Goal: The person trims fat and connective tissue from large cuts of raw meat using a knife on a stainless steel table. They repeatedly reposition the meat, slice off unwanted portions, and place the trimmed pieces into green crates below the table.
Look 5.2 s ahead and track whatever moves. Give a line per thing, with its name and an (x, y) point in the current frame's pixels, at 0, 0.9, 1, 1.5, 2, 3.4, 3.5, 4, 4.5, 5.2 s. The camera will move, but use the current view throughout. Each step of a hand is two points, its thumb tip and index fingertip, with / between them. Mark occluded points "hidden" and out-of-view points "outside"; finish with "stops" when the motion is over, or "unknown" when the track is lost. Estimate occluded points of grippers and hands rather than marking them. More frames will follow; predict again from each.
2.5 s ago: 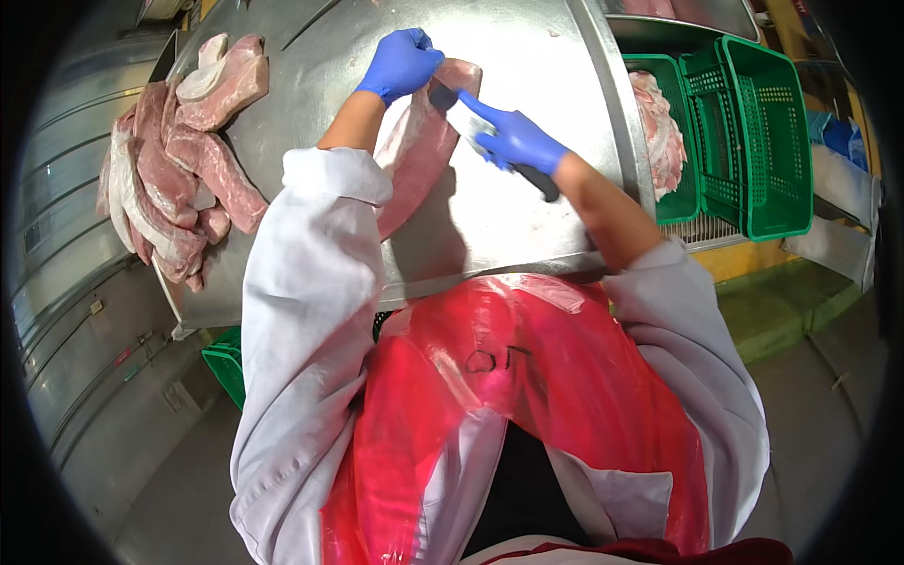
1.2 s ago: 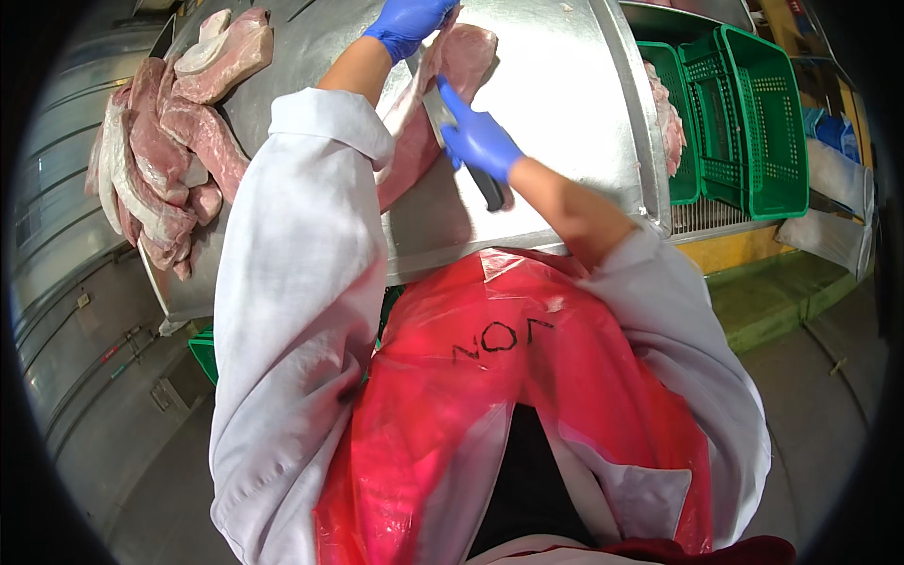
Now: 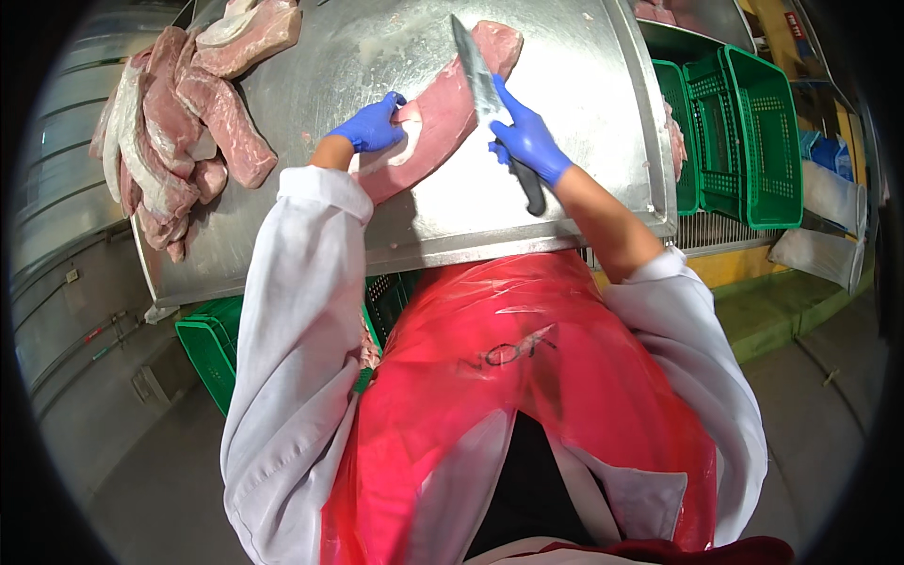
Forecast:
black-handled butcher knife: (492, 113) (428, 147) (442, 198) (412, 171) (390, 207) (440, 183) (573, 136) (588, 188) (550, 210) (517, 167)
long pink pork loin: (441, 120) (438, 111) (434, 121) (419, 127) (373, 162) (421, 128) stops
thin strip of fat and membrane: hidden (408, 111) (400, 110) (385, 115) (325, 161) (402, 70) (413, 60) (507, 149) stops
left hand: (395, 126)/(395, 94) (430, 67)/(422, 63) (410, 77)/(410, 72) (405, 62)/(410, 58) (306, 89)/(313, 82) unknown
right hand: (494, 128)/(495, 82) (431, 156)/(423, 106) (441, 199)/(431, 147) (412, 166)/(411, 116) (384, 205)/(378, 153) (464, 208)/(456, 177) (565, 162)/(567, 127) (610, 215)/(601, 181) (584, 232)/(563, 206) (538, 183)/(516, 156)

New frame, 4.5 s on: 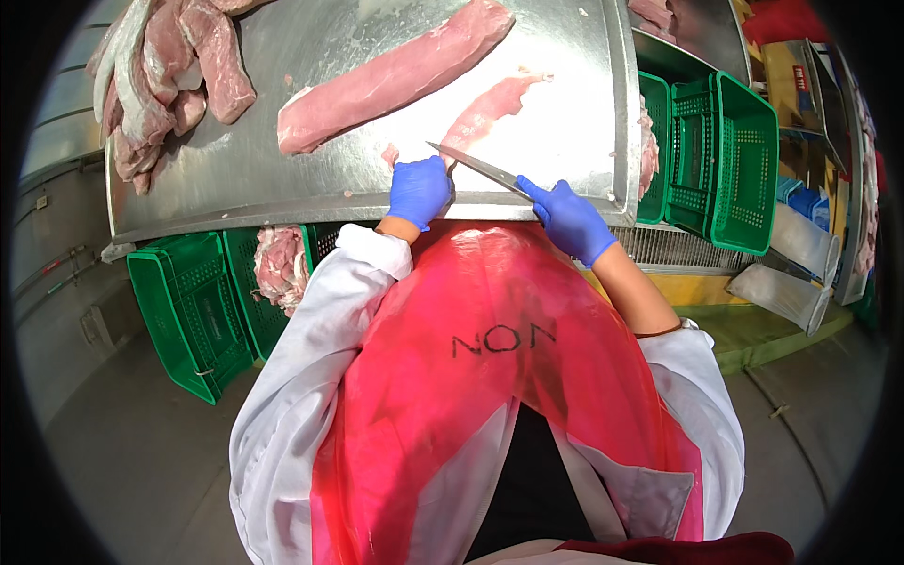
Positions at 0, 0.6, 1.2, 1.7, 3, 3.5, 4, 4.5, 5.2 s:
black-handled butcher knife: (508, 181) (483, 135) (480, 124) (503, 129) (492, 120) (527, 127) (566, 131) (609, 156) (546, 152)
thin strip of fat and membrane: (477, 120) (479, 123) (480, 117) (490, 118) (453, 148) (399, 156) (357, 166) (353, 160) (347, 149)
small lean meat scrap: hidden hidden hidden hidden (486, 99) (494, 114) (527, 104) (536, 119) (522, 119)
left hand: (443, 175)/(434, 174) (480, 189)/(470, 183) (469, 151)/(460, 144) (479, 148)/(476, 138) (442, 171)/(451, 153) (382, 166)/(373, 165) (355, 152)/(351, 136) (483, 84)/(488, 81) (479, 138)/(471, 136)
right hand: (540, 208)/(523, 180) (502, 155)/(484, 125) (501, 134)/(486, 119) (526, 143)/(511, 124) (512, 139)/(499, 113) (555, 153)/(543, 124) (591, 153)/(581, 125) (631, 183)/(620, 153) (571, 173)/(561, 152)

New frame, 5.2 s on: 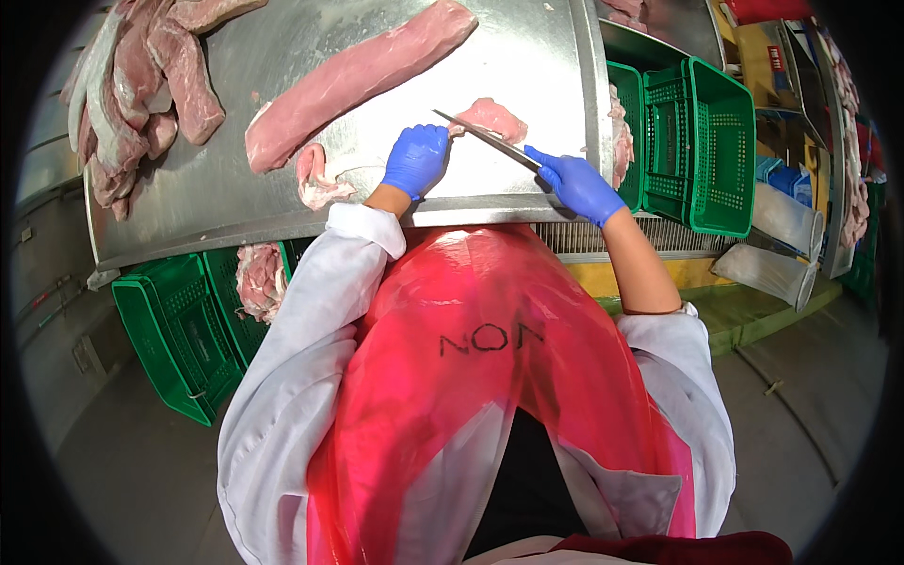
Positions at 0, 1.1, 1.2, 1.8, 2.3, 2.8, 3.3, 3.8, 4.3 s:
black-handled butcher knife: (516, 153) (553, 163) (566, 178) (621, 239) (650, 196) (611, 131) (681, 252) (502, 105) (304, 128)
long pink pork loin: (356, 78) (356, 78) (356, 78) (356, 78) (356, 78) (356, 78) (356, 78) (355, 86) (346, 96)
small lean meat scrap: (490, 120) (492, 112) (506, 121) (538, 170) (576, 155) (630, 134) (704, 110) hidden hidden
left hand: (447, 142)/(440, 141) (375, 153)/(375, 151) (381, 141)/(385, 135) (582, 70)/(581, 58) (390, 188)/(394, 181) (362, 151)/(360, 139) (663, 94)/(665, 75) (285, 130)/(284, 134) (290, 164)/(290, 163)
right hand: (542, 172)/(531, 151) (583, 187)/(569, 159) (598, 201)/(584, 180) (639, 274)/(612, 274) (660, 230)/(639, 221) (632, 162)/(602, 155) (677, 278)/(652, 258) (503, 126)/(500, 124) (309, 140)/(303, 100)

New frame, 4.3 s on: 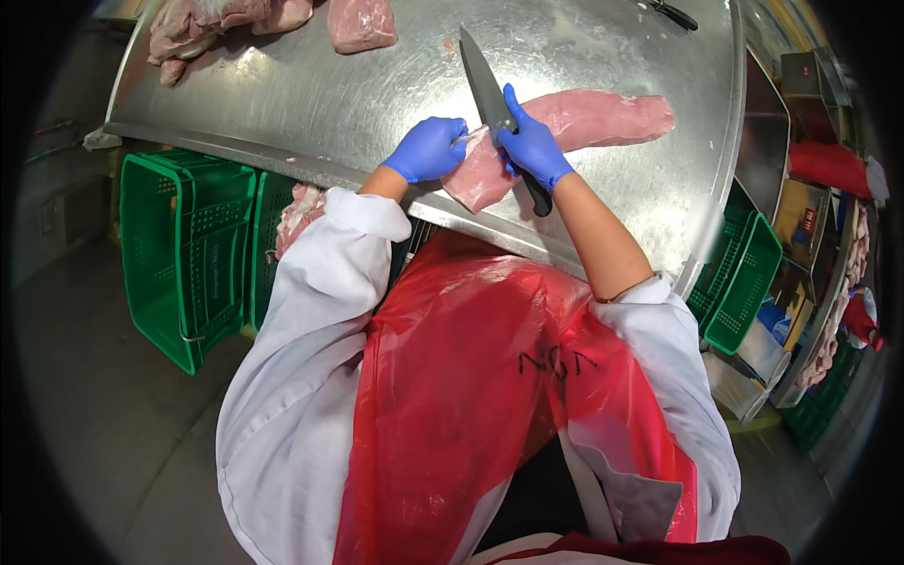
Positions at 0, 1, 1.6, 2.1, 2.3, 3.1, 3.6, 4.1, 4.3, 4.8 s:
black-handled butcher knife: (500, 120) (475, 203) (484, 147) (480, 177) (471, 206) (659, 97) (668, 138) (642, 165) (658, 244) (635, 121)
long pink pork loin: (558, 121) (548, 125) (547, 120) (552, 127) (553, 127) (620, 168) (628, 170) (628, 170) (628, 170) (619, 169)
small fat trimming: (470, 137) (412, 169) (420, 168) (437, 163) (374, 178) hidden hidden hidden hidden hidden
left hand: (462, 144)/(458, 142) (388, 155)/(390, 154) (410, 178)/(408, 168) (426, 164)/(423, 152) (353, 189)/(355, 166) (566, 244)/(566, 211) (511, 165)/(499, 155) (539, 105)/(530, 97) (595, 94)/(578, 91) (601, 102)/(597, 110)
right hand: (503, 137)/(509, 91) (496, 218)/(467, 174) (493, 158)/(486, 113) (503, 189)/(468, 152) (527, 217)/(483, 185) (658, 111)/(660, 75) (669, 150)/(665, 110) (645, 184)/(652, 145) (657, 265)/(670, 218) (637, 141)/(650, 106)

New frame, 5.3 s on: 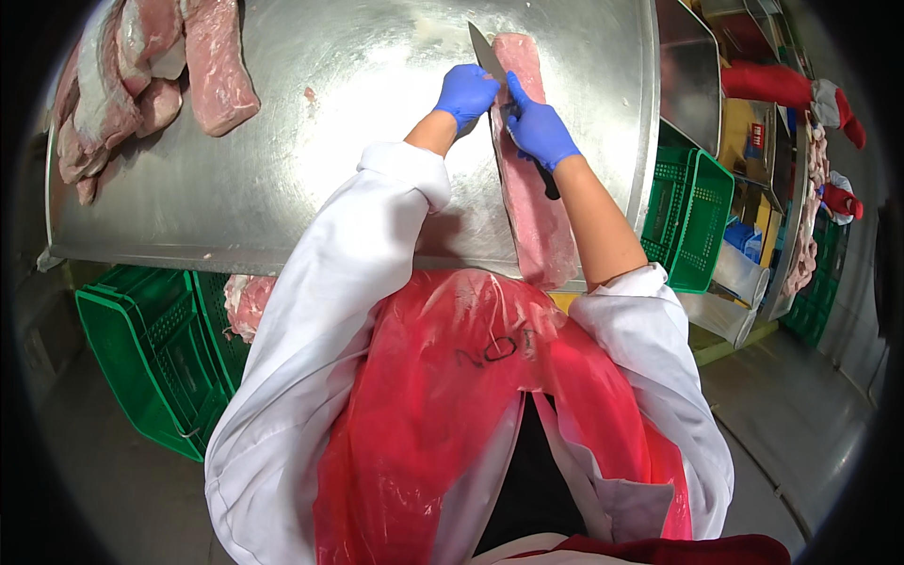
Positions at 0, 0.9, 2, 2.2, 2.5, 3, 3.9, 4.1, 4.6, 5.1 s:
black-handled butcher knife: (508, 106) (549, 182) (501, 121) (459, 149) (471, 200) (584, 235) (619, 252) (617, 246) (591, 233) (569, 217)
long pink pork loin: (525, 169) (523, 174) (437, 155) (435, 148) (433, 124) (571, 55) (734, 57) (754, 61) hidden hidden
pork loin with white fat cap: (218, 65) (218, 65) (218, 65) (218, 65) (218, 65) (218, 65) (218, 65) (218, 65) (219, 36) (300, 45)
left hand: (496, 82)/(494, 89) (495, 90)/(493, 93) (310, 237)/(279, 212) (397, 180)/(386, 135) (381, 136)/(351, 106) (577, 4)/(569, 12) (707, 34)/(701, 23) (578, 29)/outside (246, 65)/(204, 71) (340, 75)/(364, 69)
right hand: (518, 125)/(515, 84) (555, 201)/(552, 148) (507, 142)/(509, 90) (470, 171)/(467, 121) (487, 225)/(474, 173) (581, 259)/(597, 215) (613, 267)/(635, 241) (610, 255)/(637, 228) (579, 261)/(605, 225) (562, 255)/(585, 218)

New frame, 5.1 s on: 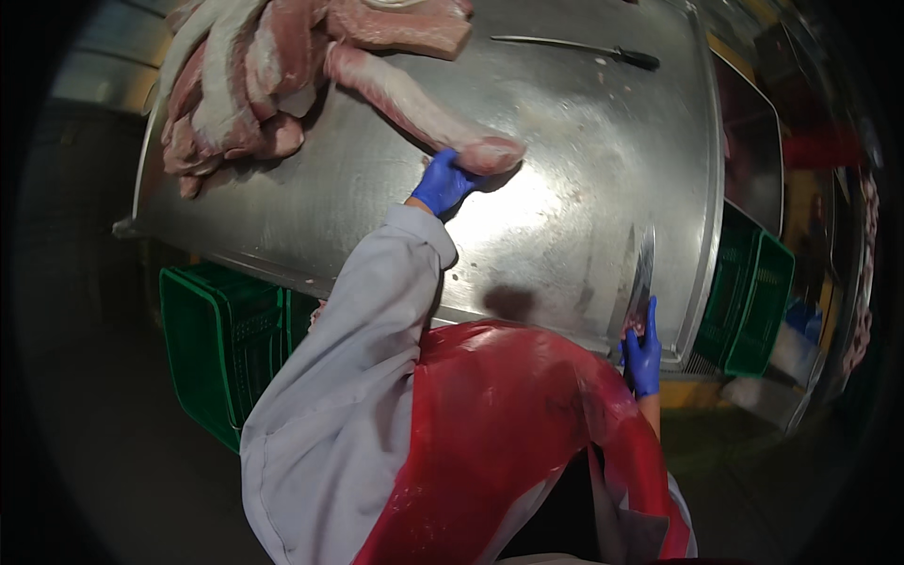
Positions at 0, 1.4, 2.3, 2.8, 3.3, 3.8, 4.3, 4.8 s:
black-handled butcher knife: (640, 299) (636, 187) (584, 254) (553, 278) (624, 379) (664, 375) (683, 318) (626, 190)
pork loin with white fat cap: (421, 113) (511, 194) (511, 194) (511, 194) (518, 153) (475, 186) (483, 173) (504, 197)
left hand: (458, 148)/(478, 146) (601, 185)/(620, 155) (595, 181)/(613, 152) (560, 203)/(584, 174) (567, 199)/(558, 144) (544, 159)/(536, 145) (562, 113)/(552, 116) (616, 152)/(606, 141)
right hand: (630, 334)/(654, 301) (636, 180)/(654, 154) (583, 256)/(603, 226) (550, 281)/(578, 250) (613, 395)/(641, 363) (654, 387)/(679, 366) (673, 327)/(694, 298) (626, 194)/(630, 158)

